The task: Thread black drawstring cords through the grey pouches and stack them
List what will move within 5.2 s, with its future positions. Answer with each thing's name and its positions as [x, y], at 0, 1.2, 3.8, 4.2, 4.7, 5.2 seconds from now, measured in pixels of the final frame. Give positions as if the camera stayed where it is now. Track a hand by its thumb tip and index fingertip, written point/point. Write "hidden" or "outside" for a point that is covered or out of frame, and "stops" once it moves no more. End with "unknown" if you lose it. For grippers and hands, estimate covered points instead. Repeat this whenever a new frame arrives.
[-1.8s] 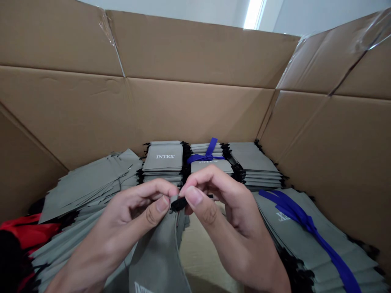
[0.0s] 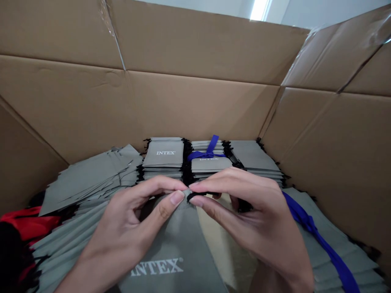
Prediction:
grey INTEX pouch with black drawstring: [171, 252] [184, 240] [149, 246] [148, 245] [158, 230] [150, 247]
long metal threading wire: hidden hidden [308, 167] [293, 153] hidden [239, 191]
left hand: [187, 191]/[186, 190] [191, 195]/[194, 199] [166, 183]/[176, 186] [161, 179]/[174, 185] [160, 180]/[169, 174] [153, 187]/[168, 185]
right hand: [194, 199]/[185, 196] [201, 196]/[192, 200] unknown

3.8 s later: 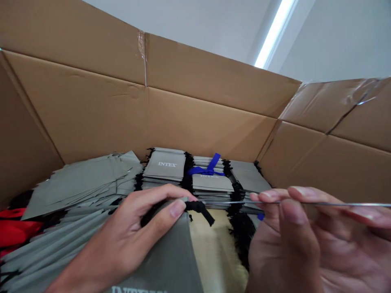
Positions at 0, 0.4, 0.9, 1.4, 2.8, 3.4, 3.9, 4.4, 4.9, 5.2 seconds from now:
grey INTEX pouch with black drawstring: [165, 265] [171, 263] [173, 248] [168, 265] [169, 269] [169, 267] [169, 269] [169, 271] [171, 268] [168, 265]
long metal threading wire: [318, 204] [305, 190] [281, 236] [268, 217] [266, 235] [267, 213] [270, 220] [270, 220] [266, 229] [264, 248]
left hand: [185, 199]/[188, 203] [183, 195]/[188, 202] [180, 196]/[182, 190] [175, 202]/[182, 201] [177, 205]/[181, 204] [180, 211]/[184, 206] unknown
right hand: [275, 202]/[341, 199] [200, 197]/[195, 200] [225, 211]/[222, 222] [215, 200]/[212, 207] [213, 205]/[204, 223] [200, 204]/[195, 215] [221, 201]/[217, 212] [215, 202]/[210, 213] [195, 206]/[187, 224] [195, 209]/[189, 222]

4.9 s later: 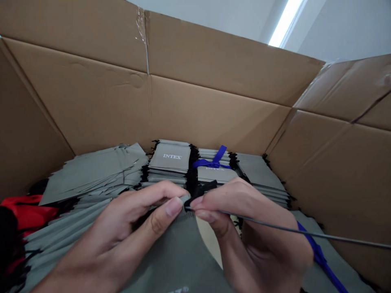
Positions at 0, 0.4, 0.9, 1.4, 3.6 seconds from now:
grey INTEX pouch with black drawstring: [177, 265] [173, 262] [176, 262] hidden [185, 261]
long metal threading wire: [293, 231] [292, 255] [294, 262] [307, 244] [322, 242]
left hand: [184, 202]/[188, 205] [187, 198]/[190, 202] [185, 198]/[193, 194] unknown
right hand: [203, 200]/[194, 219] [202, 203]/[196, 218] [207, 197]/[201, 212] [215, 198]/[209, 215] [218, 201]/[209, 219]

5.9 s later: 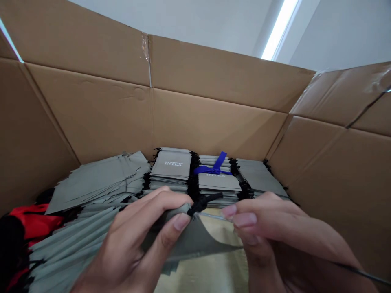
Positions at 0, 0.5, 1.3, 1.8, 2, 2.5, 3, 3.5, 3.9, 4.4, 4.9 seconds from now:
grey INTEX pouch with black drawstring: [192, 240] [177, 270] [173, 271] [176, 273] [188, 270] [193, 261] [198, 214] [191, 246] [188, 256] [193, 258] [195, 252]
long metal threading wire: [339, 265] [339, 264] [316, 246] [304, 236] [298, 210] [299, 204] [295, 187] [297, 186] [295, 185] [291, 194] [294, 194]
left hand: [181, 215]/[188, 208] [182, 219]/[186, 208] [181, 216]/[186, 211] [185, 218]/[188, 214] [191, 219]/[192, 219] [199, 212]/[189, 229] [182, 199]/[177, 191] [189, 200]/[192, 198] [190, 200]/[193, 198] [193, 201]/[194, 205] [189, 199]/[188, 195]
right hand: [239, 225]/[234, 228] [238, 226]/[228, 220] unknown

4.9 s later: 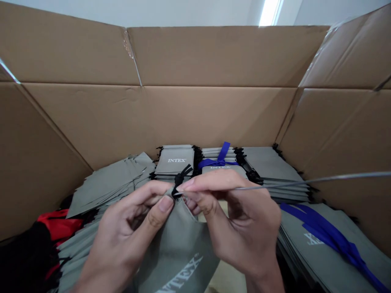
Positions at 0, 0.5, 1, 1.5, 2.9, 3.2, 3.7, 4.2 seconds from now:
grey INTEX pouch with black drawstring: [177, 256] [172, 258] [170, 258] [166, 259] [163, 250] [160, 259] [166, 237] [179, 250]
long metal threading wire: [290, 183] [280, 181] [278, 173] [276, 178] [233, 152] [198, 163] [129, 161] [191, 130]
left hand: [175, 198]/[180, 192] [174, 195]/[185, 195] [176, 196]/[187, 196] [177, 195]/[188, 197] [163, 200]/[165, 202] [165, 196]/[169, 197] [163, 197]/[171, 187] [185, 199]/[175, 193]
right hand: [194, 188]/[181, 200] [207, 182]/[199, 190] [202, 185]/[192, 190] [193, 190]/[177, 200] [178, 200]/[166, 202] [180, 200]/[160, 199] [187, 204]/[170, 194] [180, 202]/[192, 209]

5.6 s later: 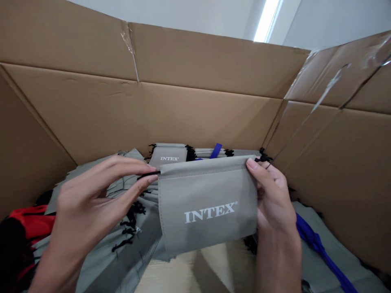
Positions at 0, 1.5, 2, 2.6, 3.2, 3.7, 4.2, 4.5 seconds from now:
grey INTEX pouch with black drawstring: [208, 205] [209, 202] [185, 238] [165, 247] [165, 270] [164, 281] [161, 279] [162, 272]
long metal threading wire: [309, 116] [347, 117] [238, 137] hidden hidden [214, 215] stops
left hand: [150, 172]/[151, 174] [151, 167]/[149, 162] [170, 200]/[185, 198] [185, 215]/[192, 213] [184, 231]/[186, 230] [183, 235]/[187, 234] [182, 236]/[186, 234] [181, 232]/[185, 228]
right hand: [245, 158]/[248, 170] [229, 168]/[233, 167] [202, 176]/[198, 174] [205, 218]/[199, 219] [197, 234]/[194, 226] [191, 244]/[194, 242] [197, 241]/[196, 239] [198, 237]/[197, 232]

